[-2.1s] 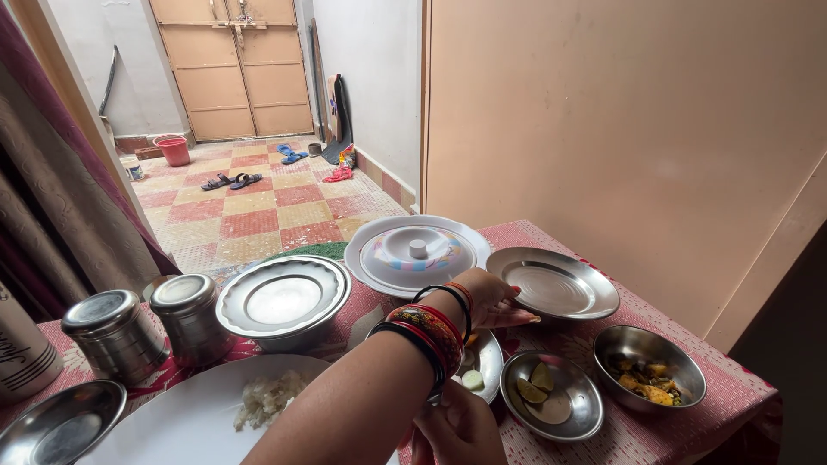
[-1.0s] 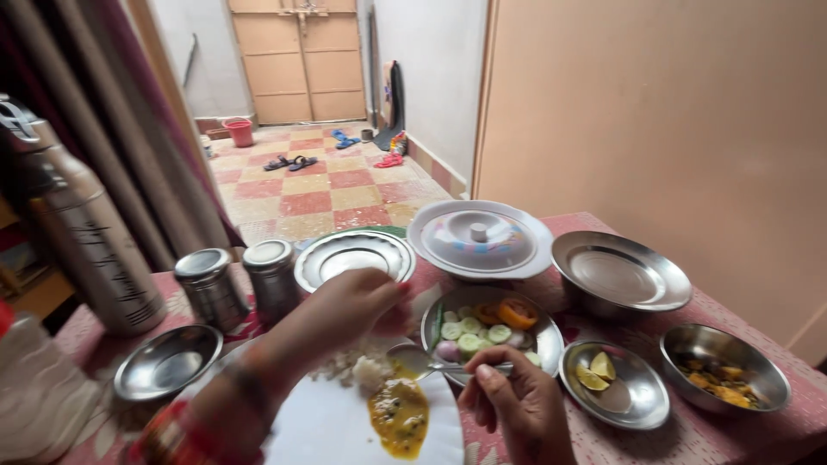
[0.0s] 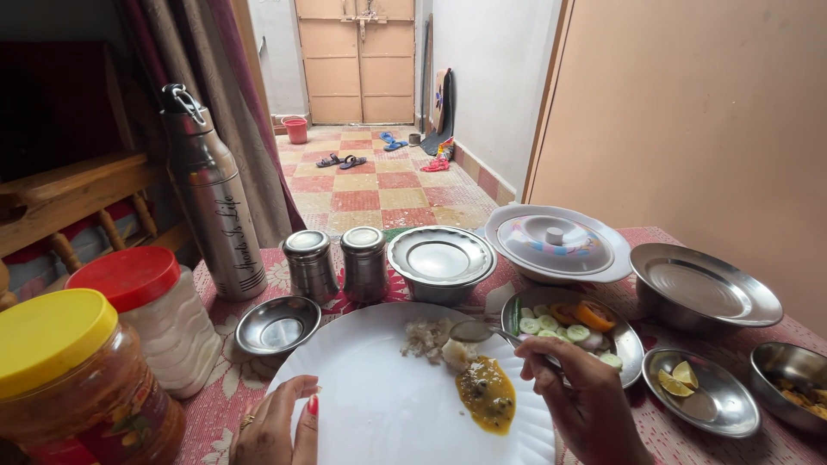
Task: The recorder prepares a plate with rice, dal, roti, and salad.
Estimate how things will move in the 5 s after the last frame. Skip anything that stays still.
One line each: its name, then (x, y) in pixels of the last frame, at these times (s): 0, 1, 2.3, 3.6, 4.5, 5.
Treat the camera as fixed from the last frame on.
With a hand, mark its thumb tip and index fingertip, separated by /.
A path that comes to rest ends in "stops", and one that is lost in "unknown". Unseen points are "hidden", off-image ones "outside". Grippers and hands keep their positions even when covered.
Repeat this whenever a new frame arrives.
steel spoon: (498, 335) (547, 374) (707, 312) (696, 308) stops
left hand: (310, 403)/(308, 382) (294, 414)/(288, 392) (460, 404)/(447, 357) (566, 334)/(542, 283) (546, 313)/(532, 268) (547, 296)/(532, 242)
right hand: (538, 371)/(527, 349) (621, 367)/(596, 372) (742, 311)/(727, 310) (577, 266)/(583, 264) (539, 241)/(541, 229) (547, 234)/(548, 222)

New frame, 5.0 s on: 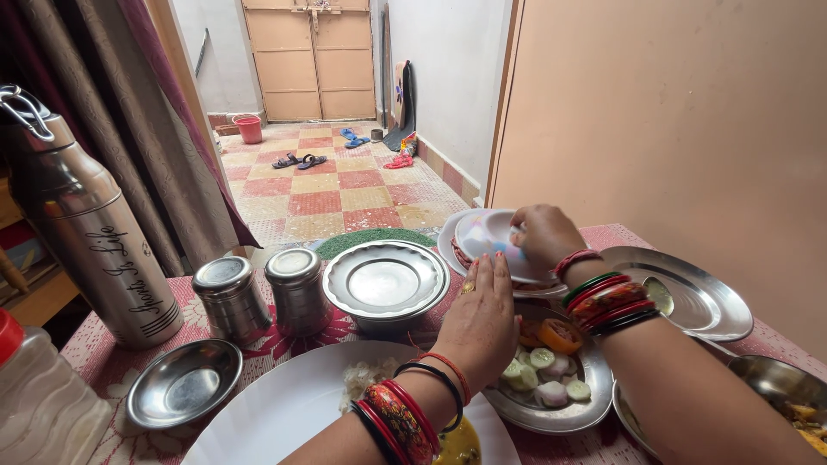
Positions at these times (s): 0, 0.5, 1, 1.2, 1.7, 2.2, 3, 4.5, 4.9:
white casserole lid: (509, 243) (519, 250) (468, 225) (439, 206) (373, 246) (372, 271) stops
pink cloth: hidden hidden (512, 269) (512, 269) (512, 269) (512, 269) (489, 264) (517, 260) (506, 262)
left hand: (514, 316)/(495, 255) (480, 270)/(477, 216) (399, 231)/(404, 224) (374, 212)/(370, 227) (339, 256)/(351, 257) (338, 275)/(330, 293) (347, 244)/(314, 253) (508, 318)/(519, 309) (507, 316)/(519, 306)
right hand: (513, 240)/(513, 227) (513, 238)/(510, 220) (497, 193)/(484, 200) (526, 169)/(488, 176) (435, 275)/(437, 252) (432, 289)/(432, 273) (506, 268)/(505, 255) (520, 241)/(520, 235) (508, 255)/(514, 240)

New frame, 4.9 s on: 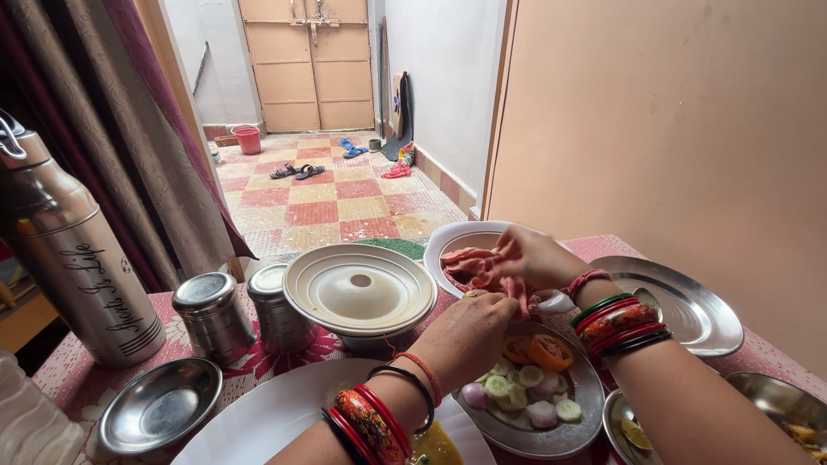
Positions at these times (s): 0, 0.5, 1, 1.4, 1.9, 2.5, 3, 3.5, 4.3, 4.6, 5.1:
pink cloth: (491, 274) (514, 269) (520, 272) (508, 270) (504, 264) (505, 246) (504, 248) (495, 253) (514, 265) (517, 255) (524, 240)
left hand: (495, 329)/(507, 318) (505, 292)/(509, 280) (480, 277)/(472, 256) (485, 252)/(493, 245) (498, 296)/(485, 298) (502, 304)/(479, 294) (510, 290)/(481, 292) (509, 297)/(480, 290) (486, 273)/(491, 260) (469, 277)/(457, 242) (496, 279)/(492, 267)
right hand: (499, 266)/(505, 250) (532, 264)/(529, 245) (569, 284)/(560, 280) (503, 271)/(489, 263) (521, 259)/(514, 255) (519, 299)/(504, 268) (496, 305)/(491, 294) (516, 253)/(514, 254) (527, 270)/(513, 272) (529, 291)/(539, 270) (504, 290)/(500, 285)

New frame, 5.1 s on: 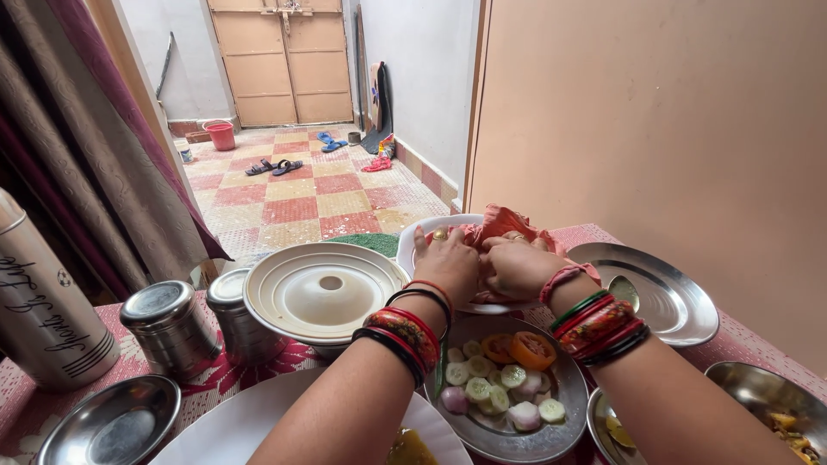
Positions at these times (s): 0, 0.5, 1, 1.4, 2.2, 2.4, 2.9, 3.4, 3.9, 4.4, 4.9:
pink cloth: (498, 232) (499, 248) (495, 243) (485, 242) (483, 238) (483, 238) (515, 261) (533, 259) (501, 283) stops
roti: (481, 271) (481, 271) (481, 271) (481, 271) (482, 274) (488, 268) (482, 260) (476, 251) (487, 244) (493, 227) (389, 361)
left hand: (472, 273)/(469, 261) (450, 273)/(451, 262) (483, 298)/(460, 274) (479, 296)/(455, 272) (468, 280)/(456, 277) (457, 272)/(455, 270) (462, 237)/(462, 245) (458, 224)/(469, 228) (494, 234)/(477, 217) (479, 205)/(470, 204) (382, 316)/(392, 298)
right hand: (481, 285)/(477, 279) (533, 261)/(532, 259) (502, 282)/(494, 279) (493, 275)/(497, 273) (486, 295)/(485, 297) (491, 265)/(486, 263) (503, 224)/(509, 217) (489, 271)/(486, 242) (505, 244)/(493, 236) (518, 229)/(503, 223) (430, 359)/(411, 324)

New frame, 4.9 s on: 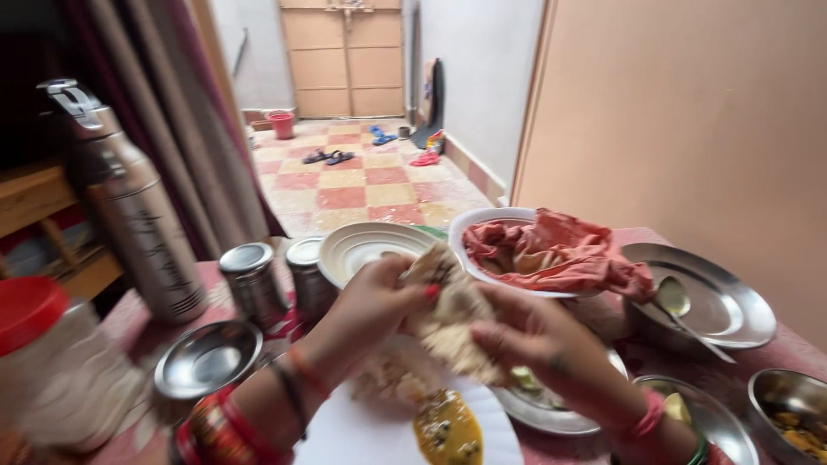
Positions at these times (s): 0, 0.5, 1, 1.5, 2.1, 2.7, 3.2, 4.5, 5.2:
pink cloth: (553, 254) (553, 254) (553, 254) (553, 254) (553, 254) (553, 254) (543, 260) (546, 258) (522, 257)
roti: (452, 316) (312, 426) (307, 404) (306, 395) (306, 395) (280, 406) stops
left hand: (435, 292)/(442, 278) (313, 393)/(327, 368) (313, 397)/(318, 360) (314, 451)/(311, 391) (323, 444)/(312, 391) (462, 339)/(463, 312) (509, 266)/(511, 255) (552, 296)/(530, 278) (524, 290)/(518, 284)
right hand: (478, 331)/(460, 302) outside/(317, 397) outside/(287, 432) (325, 464)/(307, 411) outside/(313, 411) (527, 293)/(511, 286) (578, 284)/(580, 266) (546, 231)/(535, 230) (538, 258)/(532, 250)

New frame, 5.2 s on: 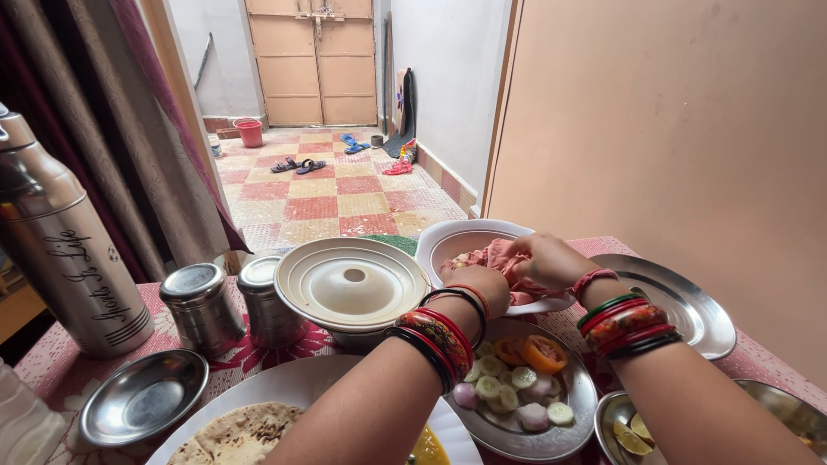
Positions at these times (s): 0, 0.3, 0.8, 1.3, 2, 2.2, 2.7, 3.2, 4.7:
white casserole lid: (353, 280) (353, 280) (353, 280) (353, 280) (353, 280) (353, 280) (356, 286) (361, 283) (505, 242)
pink cloth: (498, 267) (506, 269) (496, 274) (485, 271) (503, 287) stops
left hand: (500, 300)/(495, 295) (503, 291)/(480, 259) (497, 309)/(492, 303) (511, 315)/(498, 303) (366, 325)/(385, 317) (343, 334)/(359, 330) (343, 334)/(353, 333) (352, 318)/(356, 319) (464, 246)/(415, 212)
right hand: (514, 268)/(508, 259) (519, 260)/(501, 256) (522, 285)/(506, 284) (527, 300)/(518, 297) (413, 322)/(393, 297) (396, 336)/(386, 325) (394, 338)/(384, 325) (408, 319)/(396, 314) (575, 246)/(558, 239)

